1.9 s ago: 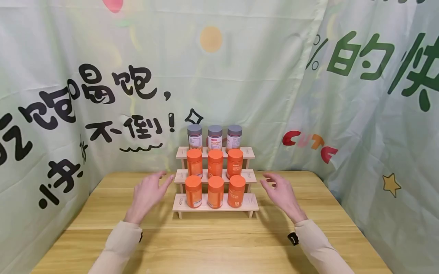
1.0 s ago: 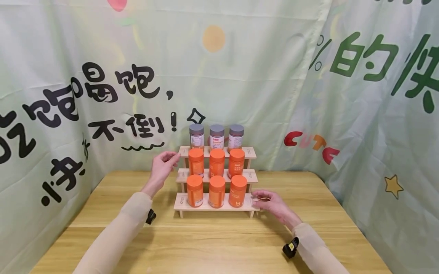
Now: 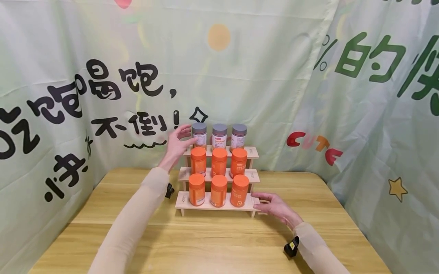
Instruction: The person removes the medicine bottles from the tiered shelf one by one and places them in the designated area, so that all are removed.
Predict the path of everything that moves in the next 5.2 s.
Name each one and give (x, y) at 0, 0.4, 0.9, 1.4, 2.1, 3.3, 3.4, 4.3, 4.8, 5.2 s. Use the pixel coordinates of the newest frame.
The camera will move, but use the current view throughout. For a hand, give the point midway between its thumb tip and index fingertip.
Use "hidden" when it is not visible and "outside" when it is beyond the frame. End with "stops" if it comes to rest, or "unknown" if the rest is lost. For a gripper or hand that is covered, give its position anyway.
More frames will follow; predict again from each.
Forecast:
gray-capped medicine bottle: (200, 135) (200, 135) (199, 135) (200, 134) (184, 132) (165, 155) (165, 156) (167, 171) stops
left hand: (197, 132) (200, 130) (202, 129) (202, 128) (185, 124) (165, 148) (166, 150) (167, 166) stops

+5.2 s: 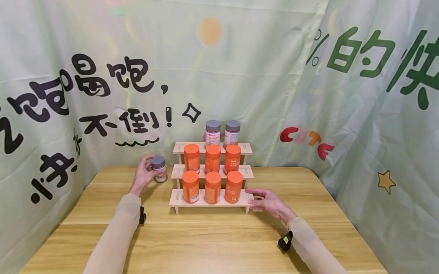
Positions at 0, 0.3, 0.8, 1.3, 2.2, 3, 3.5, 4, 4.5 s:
gray-capped medicine bottle: (213, 133) (213, 133) (213, 133) (213, 133) (213, 133) (213, 133) (212, 134) (207, 128) (197, 124)
left hand: (160, 164) (160, 160) (154, 146) (172, 132) (209, 123) (216, 126) (217, 129) (212, 120) (202, 115)

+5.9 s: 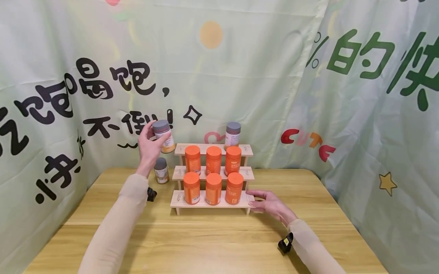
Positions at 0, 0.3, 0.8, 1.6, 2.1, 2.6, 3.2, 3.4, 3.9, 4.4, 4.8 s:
gray-capped medicine bottle: (164, 136) (158, 141) (146, 146) (139, 158) (140, 164) (142, 170) stops
left hand: (166, 126) (160, 131) (147, 137) (141, 149) (141, 156) (144, 162) stops

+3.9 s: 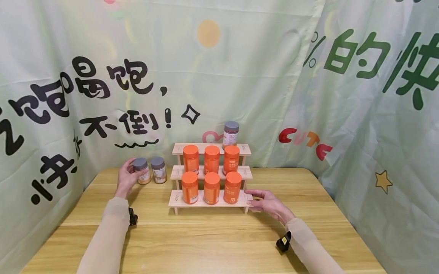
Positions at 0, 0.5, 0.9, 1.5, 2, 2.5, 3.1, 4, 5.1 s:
left hand: (143, 165) (143, 165) (143, 165) (139, 156) (144, 146) (167, 139) (186, 130) (218, 122) (235, 127)

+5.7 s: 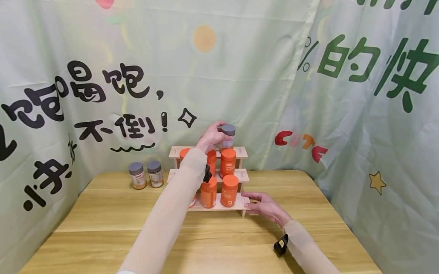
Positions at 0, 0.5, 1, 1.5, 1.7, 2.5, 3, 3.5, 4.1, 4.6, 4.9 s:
gray-capped medicine bottle: (228, 137) (225, 134) (217, 126) (208, 123) (203, 123) (180, 124) (164, 132) (151, 144) (137, 155) (124, 163) (120, 168)
left hand: (234, 131) (230, 125) (223, 115) (214, 112) (207, 112) (182, 115) (164, 123) (151, 134) (137, 146) (123, 154) (119, 159)

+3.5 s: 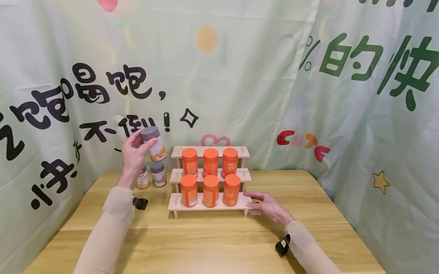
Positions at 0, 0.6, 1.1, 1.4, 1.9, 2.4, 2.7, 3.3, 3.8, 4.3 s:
gray-capped medicine bottle: (154, 144) (140, 155) (127, 163) (124, 168) (122, 176) stops
left hand: (154, 134) (140, 146) (126, 154) (122, 159) (122, 166) (122, 171) (122, 171) (122, 169) (122, 169) (117, 163)

